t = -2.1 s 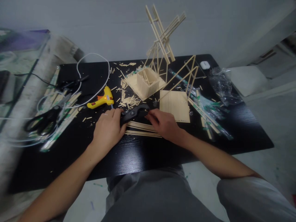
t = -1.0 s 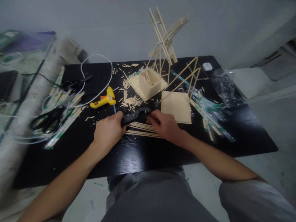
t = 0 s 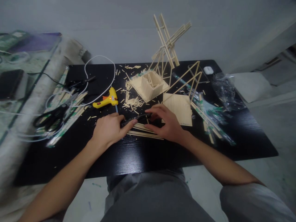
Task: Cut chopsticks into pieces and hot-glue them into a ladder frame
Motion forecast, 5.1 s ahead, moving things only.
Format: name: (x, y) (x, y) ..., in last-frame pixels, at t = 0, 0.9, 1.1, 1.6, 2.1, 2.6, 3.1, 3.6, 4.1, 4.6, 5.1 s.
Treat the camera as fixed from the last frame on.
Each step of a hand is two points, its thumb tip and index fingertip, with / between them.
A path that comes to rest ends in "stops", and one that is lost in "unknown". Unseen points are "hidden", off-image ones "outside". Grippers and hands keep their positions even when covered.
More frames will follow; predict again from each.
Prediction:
black cutting pliers: (135, 119) (132, 115) (129, 110) (127, 106) (128, 107) (125, 105) (120, 98) (122, 98) (125, 101) stops
left hand: (134, 120)/(123, 126) (133, 115)/(120, 124) (128, 112)/(120, 120) (124, 110)/(120, 121) (125, 110)/(122, 120) (120, 110)/(122, 118) (117, 105)/(119, 113) (117, 105)/(121, 115) (122, 108)/(123, 115) stops
right hand: (145, 126)/(145, 112) (146, 119)/(148, 113) (147, 117)/(149, 113) (149, 118)/(149, 113) (151, 119)/(148, 118) (151, 118)/(148, 117) (151, 119)/(148, 118) (159, 116)/(151, 114) (154, 118)/(151, 120) (147, 127)/(149, 126) (147, 129)/(150, 128)

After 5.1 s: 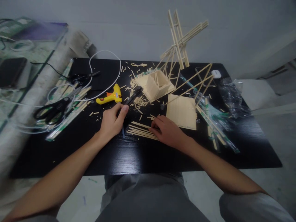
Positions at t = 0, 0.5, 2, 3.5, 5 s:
black cutting pliers: (131, 99) (132, 99) (132, 100) (137, 106) (141, 112)
short chopstick piece: hidden hidden (153, 118) (153, 118) (150, 125)
left hand: (127, 106)/(127, 113) (127, 106)/(127, 113) (129, 107)/(127, 113) (133, 112)/(130, 113) (146, 125)/(143, 127)
right hand: (149, 129)/(152, 129) (148, 128)/(152, 128) (154, 119)/(154, 121) (153, 119)/(154, 117) (148, 126)/(151, 123)

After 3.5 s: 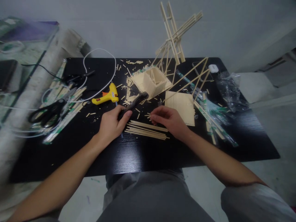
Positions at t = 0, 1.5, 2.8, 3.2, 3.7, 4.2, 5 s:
black cutting pliers: (134, 104) (138, 110) (141, 117) (141, 117) (142, 116) (141, 116) (139, 114)
short chopstick piece: (150, 116) (147, 123) hidden hidden hidden hidden (149, 115)
left hand: (129, 111)/(127, 112) (143, 124)/(141, 125) (129, 123)/(132, 114) (128, 123)/(130, 113) (129, 122)/(131, 114) (130, 123)/(131, 114) (129, 121)/(129, 117)
right hand: (150, 117)/(151, 115) (145, 125)/(148, 121) (149, 120)/(150, 118) (151, 119)/(152, 118) (150, 119)/(151, 117) (150, 118)/(151, 118) (150, 117)/(150, 114)

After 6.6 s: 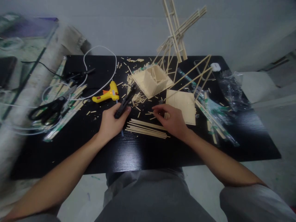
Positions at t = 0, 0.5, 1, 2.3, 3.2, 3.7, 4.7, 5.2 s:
black cutting pliers: (126, 102) (130, 104) (130, 104) (141, 112) (142, 115) stops
left hand: (129, 109)/(125, 115) (130, 111)/(125, 117) (131, 111)/(126, 116) (145, 123)/(142, 125) (129, 122)/(131, 112) (129, 122)/(131, 114) (129, 122)/(130, 117) (129, 122)/(129, 117)
right hand: (154, 113)/(152, 110) (157, 118)/(150, 117) (154, 116)/(153, 118) (148, 120)/(150, 118) (151, 116)/(152, 119) stops

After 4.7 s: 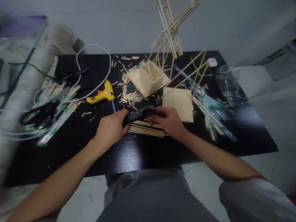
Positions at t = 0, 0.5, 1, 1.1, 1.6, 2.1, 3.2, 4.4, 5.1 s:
black cutting pliers: (139, 115) (139, 114) (138, 114) (139, 114) (136, 111) (125, 101) (135, 109) (136, 111) (137, 112)
left hand: (126, 121)/(126, 117) (126, 122)/(126, 116) (125, 121)/(125, 116) (125, 121)/(125, 116) (128, 119)/(126, 118) (127, 110)/(122, 117) (125, 117)/(126, 111) (125, 119)/(125, 110) (125, 120)/(125, 112)
right hand: (147, 115)/(149, 118) (145, 116)/(149, 118) (147, 114)/(148, 118) (147, 114)/(148, 118) (147, 114)/(147, 113) (146, 118)/(142, 115) (142, 110)/(143, 113) (145, 112)/(145, 114) (146, 110)/(147, 115)

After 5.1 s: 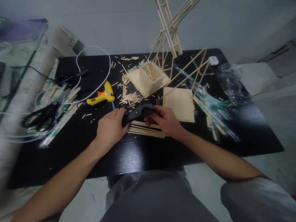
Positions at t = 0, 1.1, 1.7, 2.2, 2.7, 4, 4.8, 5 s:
black cutting pliers: (137, 113) (138, 113) (138, 113) (137, 113) (120, 101) (127, 107) (119, 101) (120, 100)
short chopstick piece: hidden hidden hidden hidden (145, 113) (141, 119) (147, 119) (147, 119)
left hand: (125, 121)/(125, 113) (125, 122)/(124, 117) (125, 121)/(124, 115) (125, 122)/(124, 115) (126, 109)/(123, 116) (137, 120)/(135, 121) (131, 113)/(128, 115) (131, 113)/(128, 115)
right hand: (145, 111)/(147, 116) (145, 112)/(147, 117) (144, 113)/(147, 115) (144, 113)/(147, 116) (143, 118)/(142, 112) (142, 120)/(142, 119) (163, 112)/(153, 108) (157, 113)/(154, 113)

